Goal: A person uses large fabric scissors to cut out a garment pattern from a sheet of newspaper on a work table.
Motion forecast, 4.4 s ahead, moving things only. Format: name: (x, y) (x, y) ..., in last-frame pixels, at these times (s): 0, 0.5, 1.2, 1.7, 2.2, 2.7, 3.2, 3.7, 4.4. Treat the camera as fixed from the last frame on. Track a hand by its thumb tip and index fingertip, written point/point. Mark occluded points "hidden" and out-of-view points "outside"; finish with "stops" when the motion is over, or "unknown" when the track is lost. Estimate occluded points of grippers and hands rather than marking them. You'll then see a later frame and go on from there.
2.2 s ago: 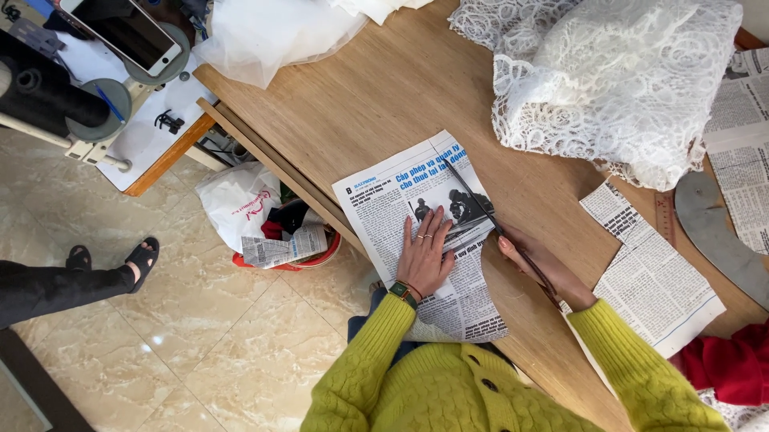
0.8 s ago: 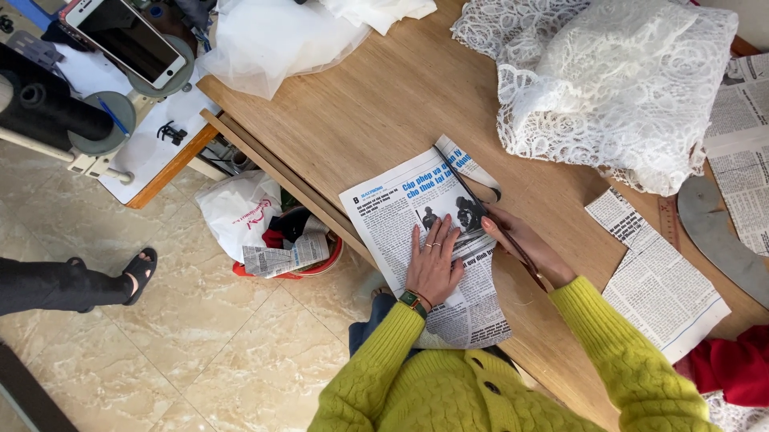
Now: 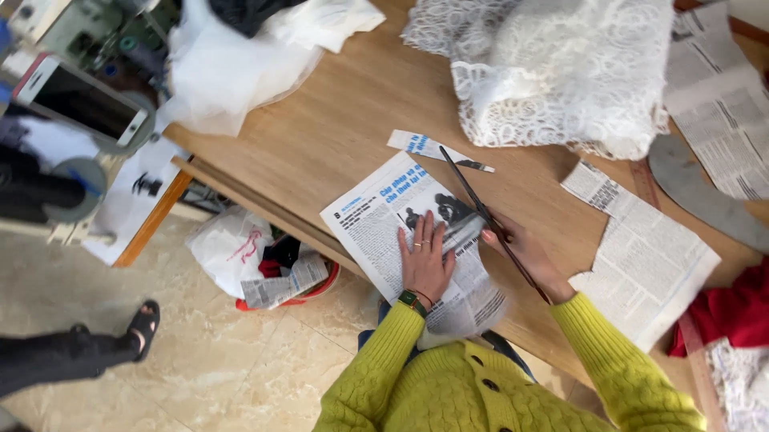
large fabric scissors: (490, 221) (694, 289) (711, 285) stops
newspaper pattern piece with blue headline: (415, 244) (454, 214) (452, 202) stops
large newspaper offcut: (643, 258) (643, 258) (643, 258) (654, 247) (714, 242) (529, 286) (412, 292) (339, 314) (337, 288)
narrow newspaper strip: (437, 150) (446, 125) (507, 126) hidden hidden hidden hidden hidden hidden
left hand: (452, 248)/(444, 222) (480, 174)/(462, 141) (490, 136)/(488, 132) (680, 268)/(671, 262) (664, 288)/(616, 245) (482, 274)/(506, 252) (402, 303)/(389, 259) (304, 313)/(300, 307) (268, 321)/(300, 294)
right hand: (477, 227)/(483, 204) (679, 304)/(718, 289) (651, 287)/(695, 259) (691, 279)/(696, 262) outside (561, 259)/(565, 244) (408, 278)/(392, 271) (313, 310)/(312, 287) (317, 271)/(314, 262)

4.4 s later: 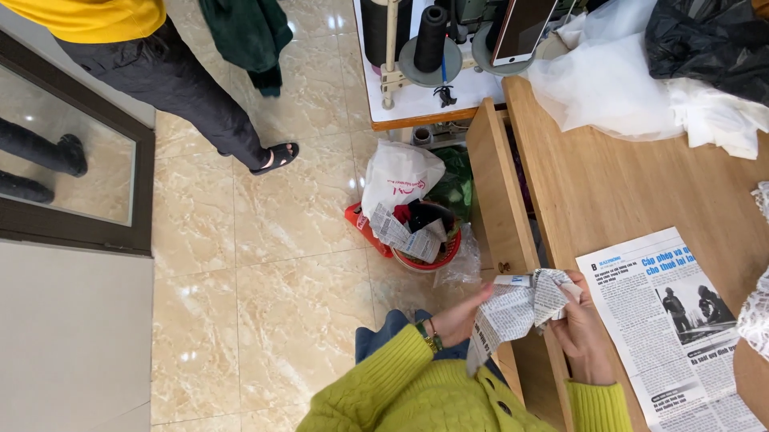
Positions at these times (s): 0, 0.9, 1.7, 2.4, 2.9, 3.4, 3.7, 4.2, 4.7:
newspaper pattern piece with blue headline: (673, 336) (673, 336) (673, 336) (673, 336) (673, 336) (673, 336) (683, 361) outside outside
large newspaper offcut: (519, 307) (478, 307) (407, 293) (408, 227) (439, 225) stops
left hand: (493, 288)/(516, 290) (470, 272)/(477, 282) (402, 276)/(412, 289) (414, 230)/(389, 251) (449, 245)/(434, 237) (596, 269)/(612, 249) (629, 338)/(636, 304) (568, 239)/(573, 216) (686, 341)/(702, 313)
right hand: (548, 289)/(552, 280) (471, 306)/(472, 291) (467, 325)/(470, 301) (507, 357)/(514, 337) (521, 392)/(533, 371) outside/(685, 430) outside unknown

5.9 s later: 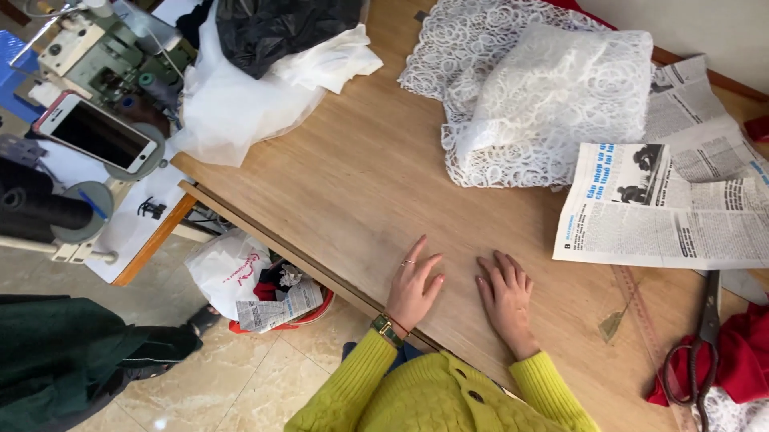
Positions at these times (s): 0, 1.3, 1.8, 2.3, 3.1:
left hand: (442, 275)/(442, 254) (357, 159)/(289, 150) (492, 292)/(497, 262) (493, 292)/(489, 266) (454, 282)/(456, 265)
right hand: (478, 279)/(480, 259) (478, 275)/(477, 259) (531, 250)/(535, 234) (523, 297)/(526, 277) (492, 264)/(492, 239)

